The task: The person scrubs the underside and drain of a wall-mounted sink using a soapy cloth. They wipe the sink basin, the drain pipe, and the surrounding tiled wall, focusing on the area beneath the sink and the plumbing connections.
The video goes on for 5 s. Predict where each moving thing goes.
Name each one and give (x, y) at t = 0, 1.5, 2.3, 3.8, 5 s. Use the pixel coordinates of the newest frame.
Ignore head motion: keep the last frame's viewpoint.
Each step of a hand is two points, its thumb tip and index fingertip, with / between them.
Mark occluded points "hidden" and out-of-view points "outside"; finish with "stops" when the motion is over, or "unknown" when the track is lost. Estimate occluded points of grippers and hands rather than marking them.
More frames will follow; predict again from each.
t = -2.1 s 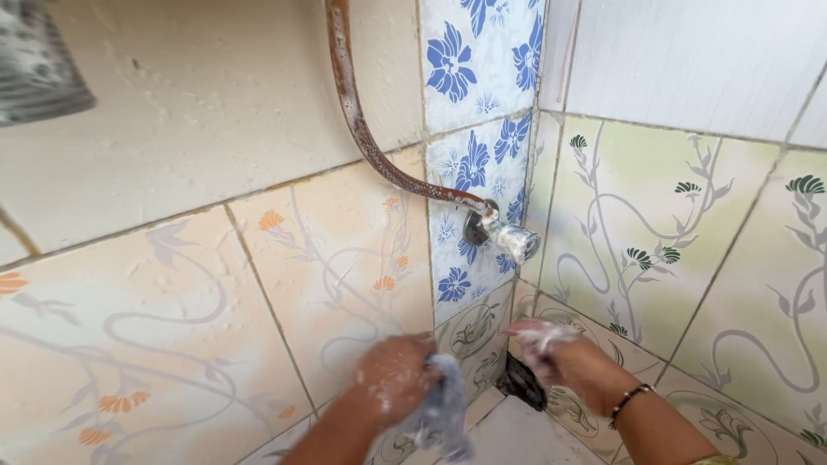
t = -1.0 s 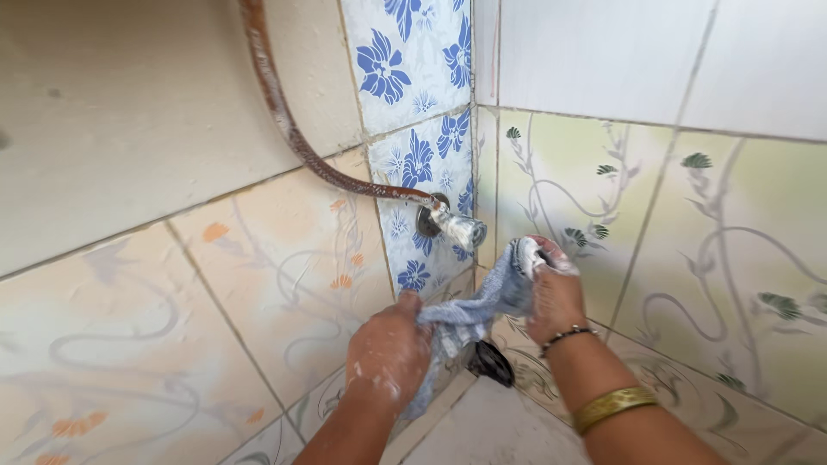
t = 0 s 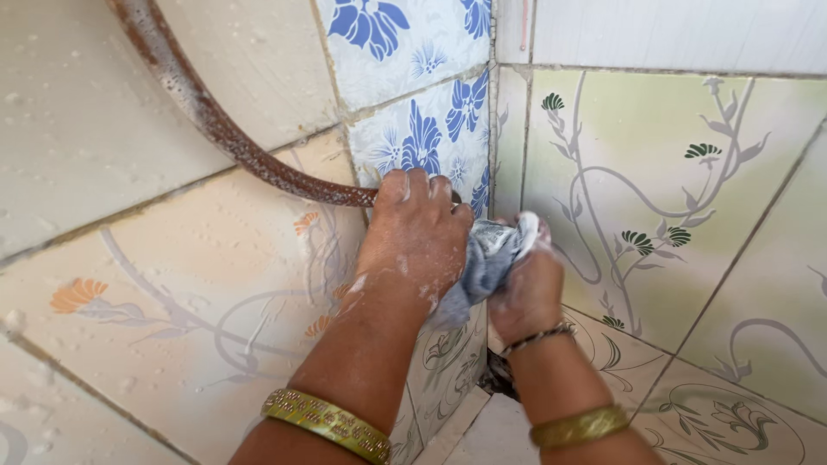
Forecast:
soapy blue-grey cloth: (481, 269) (483, 270) (483, 269) (512, 305) (487, 293)
left hand: (447, 236)/(451, 216) (446, 237)/(447, 212) (443, 237)/(446, 213) (443, 249)/(439, 234) (439, 251)/(435, 237)
right hand: (516, 242)/(507, 224) (512, 258)/(500, 222) (510, 257)/(498, 220) (550, 279)/(536, 284) (500, 248)/(511, 248)

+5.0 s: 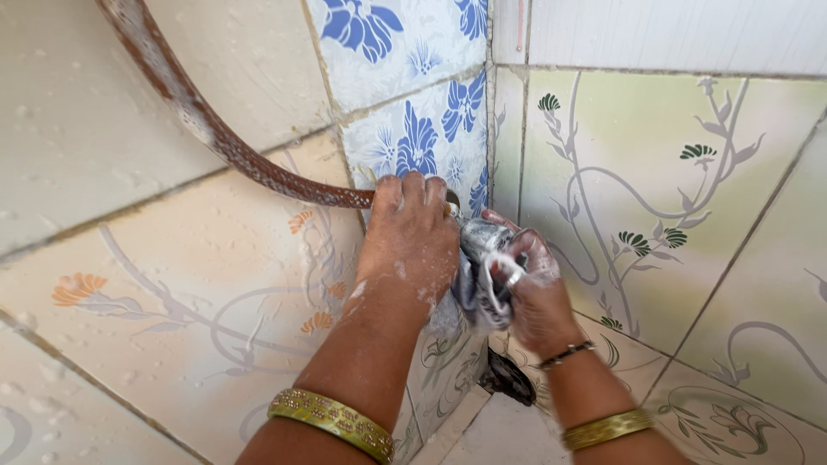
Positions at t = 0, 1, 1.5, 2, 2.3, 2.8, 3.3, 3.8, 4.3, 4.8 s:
soapy blue-grey cloth: (481, 289) (472, 279) (472, 283) (470, 280) (481, 282) (546, 378) outside (589, 384) (474, 287) (487, 276)
left hand: (434, 247)/(430, 234) (436, 243)/(430, 233) (436, 241)/(430, 226) (437, 242)/(431, 225) (440, 242)/(434, 224) (493, 358)/(540, 301) (520, 410)/(535, 352) (514, 399)/(513, 347) (433, 260)/(432, 239) (446, 239)/(437, 225)
right hand: (494, 245)/(506, 245) (513, 246)/(512, 239) (497, 247)/(504, 244) (497, 238)/(507, 247) (501, 242)/(516, 237) (546, 265)/(530, 248) (575, 432)/(552, 372) (620, 296)/(564, 288) (502, 289)/(522, 259) (497, 296)/(515, 259)

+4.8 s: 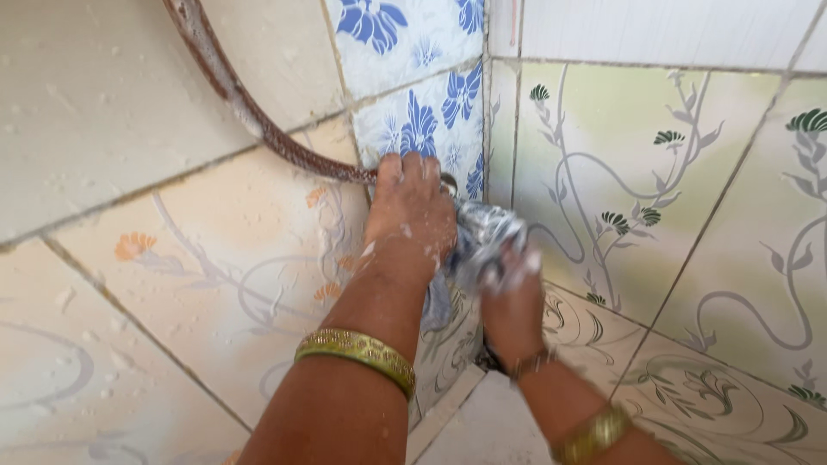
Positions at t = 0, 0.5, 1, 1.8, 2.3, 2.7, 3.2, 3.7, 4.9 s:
right hand: (482, 271)/(499, 239) (490, 269)/(501, 244) (490, 267)/(493, 249) (481, 281)/(492, 237) (481, 275)/(485, 248) (492, 269)/(497, 254) (480, 267)/(481, 247) (477, 269)/(480, 251) (497, 257)/(505, 227)

